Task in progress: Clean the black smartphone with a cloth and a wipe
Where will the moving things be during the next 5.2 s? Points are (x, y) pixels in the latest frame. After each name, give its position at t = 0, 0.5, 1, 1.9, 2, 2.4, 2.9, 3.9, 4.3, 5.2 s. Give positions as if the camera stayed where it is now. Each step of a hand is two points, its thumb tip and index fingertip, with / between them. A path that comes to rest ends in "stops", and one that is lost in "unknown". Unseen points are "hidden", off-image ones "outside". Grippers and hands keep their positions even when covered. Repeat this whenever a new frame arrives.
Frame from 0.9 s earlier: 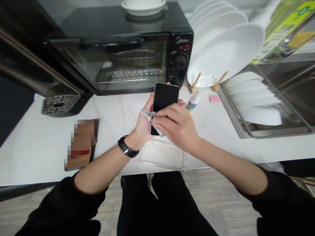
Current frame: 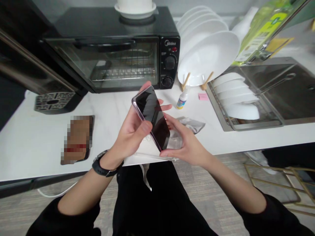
black smartphone: (153, 118) (169, 144) (161, 149) (154, 147) (153, 147) (152, 145) (151, 145) (147, 109) (151, 118) (149, 117)
light gray cleaning cloth: (188, 126) (188, 126) (188, 126) (188, 126) (188, 126) (188, 126) (188, 126) (189, 126) (164, 109) (158, 130)
clear phone case: (154, 148) (154, 148) (152, 146) (152, 147) (152, 148) (151, 145) (150, 145) (147, 110) (150, 118) (148, 118)
left hand: (150, 118)/(148, 85) (142, 162)/(137, 121) (141, 153)/(143, 125) (139, 156)/(143, 130) (138, 157)/(143, 130) (139, 152)/(142, 126) (137, 153)/(142, 133) (132, 92)/(144, 85) (141, 100)/(152, 97) (140, 102)/(149, 97)
right hand: (158, 156)/(164, 113) (178, 157)/(172, 133) (172, 159)/(163, 137) (160, 161)/(157, 139) (159, 163)/(156, 139) (162, 162)/(158, 136) (159, 162)/(154, 136) (176, 128)/(174, 117) (168, 108)/(161, 105) (149, 157)/(152, 125)

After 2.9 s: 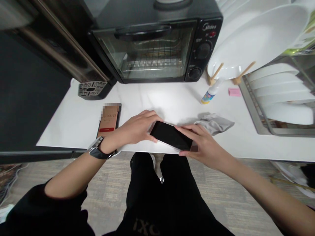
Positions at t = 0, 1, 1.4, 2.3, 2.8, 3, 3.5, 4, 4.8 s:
black smartphone: (171, 136) (171, 100) (173, 110) (171, 109) (171, 114) (171, 115) (171, 108) (171, 113) (172, 115)
light gray cleaning cloth: (214, 123) (215, 121) (189, 101) (179, 122) (173, 102) (173, 101) (175, 127) (174, 99) (173, 103)
clear phone case: (171, 136) (172, 100) (173, 110) (171, 110) (171, 110) (171, 109) (171, 109) hidden hidden
left hand: (157, 142)/(162, 124) (159, 81)/(171, 75) (166, 91)/(176, 88) (164, 92)/(172, 88) (165, 93)/(175, 91) (165, 94)/(177, 94) (162, 92)/(172, 88) (166, 94)/(178, 94) (165, 94)/(175, 91)
right hand: (179, 153)/(175, 128) (202, 121)/(200, 110) (195, 100)/(186, 96) (169, 146)/(175, 117) (162, 122)/(173, 94) (157, 133)/(165, 102) (165, 157)/(175, 121) (161, 121)/(174, 93) (162, 126)/(174, 96)

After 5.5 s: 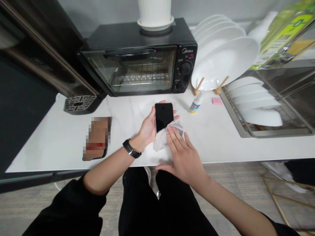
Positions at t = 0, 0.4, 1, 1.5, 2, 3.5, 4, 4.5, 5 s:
black smartphone: (164, 119) (161, 127) (165, 120) (165, 123) (165, 119) (164, 128) (165, 120) (165, 116) (164, 127)
light gray cleaning cloth: (167, 135) (162, 113) (167, 134) (162, 120) (167, 132) (166, 109) (163, 129) (167, 129) (164, 113)
left hand: (155, 105)/(165, 101) (156, 108)/(170, 109) (155, 105)/(165, 101) (156, 107)/(167, 103) (156, 106)/(166, 102) (158, 107)/(169, 105) (156, 106)/(165, 102) (156, 106)/(166, 102) (157, 107)/(169, 106)
right hand: (154, 168)/(166, 131) (147, 136)/(160, 108) (154, 161)/(168, 126) (143, 156)/(156, 120) (152, 160)/(167, 128) (151, 133)/(166, 107) (142, 172)/(156, 134) (154, 152)/(170, 124) (142, 145)/(156, 115)

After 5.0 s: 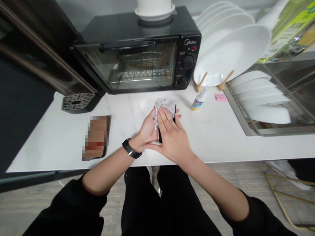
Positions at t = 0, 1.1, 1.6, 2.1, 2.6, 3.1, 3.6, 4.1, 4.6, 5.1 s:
black smartphone: (164, 126) (162, 126) (167, 117) (164, 126) (167, 117) (164, 129) (167, 116) (162, 132) (167, 116) (166, 120)
light gray cleaning cloth: (165, 111) (165, 109) (164, 140) (164, 107) (166, 135) (166, 111) (168, 134) (164, 110) (166, 135) (163, 116)
left hand: (158, 105)/(170, 104) (158, 107)/(167, 104) (157, 103)/(167, 99) (157, 106)/(167, 103) (156, 103)/(166, 98) (157, 105)/(168, 104) (157, 103)/(167, 99) (158, 106)/(169, 103) (157, 103)/(167, 99) (158, 105)/(167, 100)
right hand: (142, 145)/(157, 114) (146, 135)/(161, 105) (153, 172)/(164, 140) (149, 134)/(163, 106) (150, 171)/(161, 138) (150, 130)/(166, 104) (153, 168)/(163, 136) (145, 137)/(160, 108) (155, 163)/(169, 130) (144, 151)/(156, 119)

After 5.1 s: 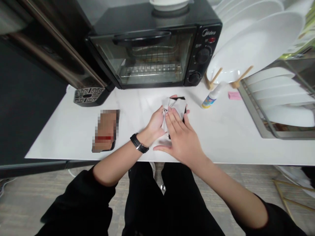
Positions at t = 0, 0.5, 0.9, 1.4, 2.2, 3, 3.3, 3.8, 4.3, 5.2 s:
black smartphone: (175, 117) (175, 121) (178, 114) (171, 124) (180, 107) stops
light gray cleaning cloth: (173, 111) (180, 108) (174, 131) (176, 103) (182, 149) (196, 132) (190, 128) (185, 141) (180, 140) (179, 139)
clear phone case: (178, 114) (178, 114) (178, 114) (179, 111) stops
left hand: (168, 101)/(178, 96) (169, 99)/(180, 98) (168, 98)/(178, 95) (168, 99)/(180, 100) (178, 94)/(177, 92) (205, 135)/(202, 119) (190, 128)/(185, 128) (176, 158)/(175, 157) (168, 139)/(163, 139) (183, 124)/(189, 114)
right hand: (153, 147)/(166, 115) (160, 136)/(178, 108) (155, 172)/(169, 137) (154, 129)/(172, 104) (201, 159)/(185, 150) (199, 130)/(197, 134) (206, 122)/(195, 120) (211, 155)/(202, 148) (196, 134)/(191, 122) (203, 102)/(208, 91)

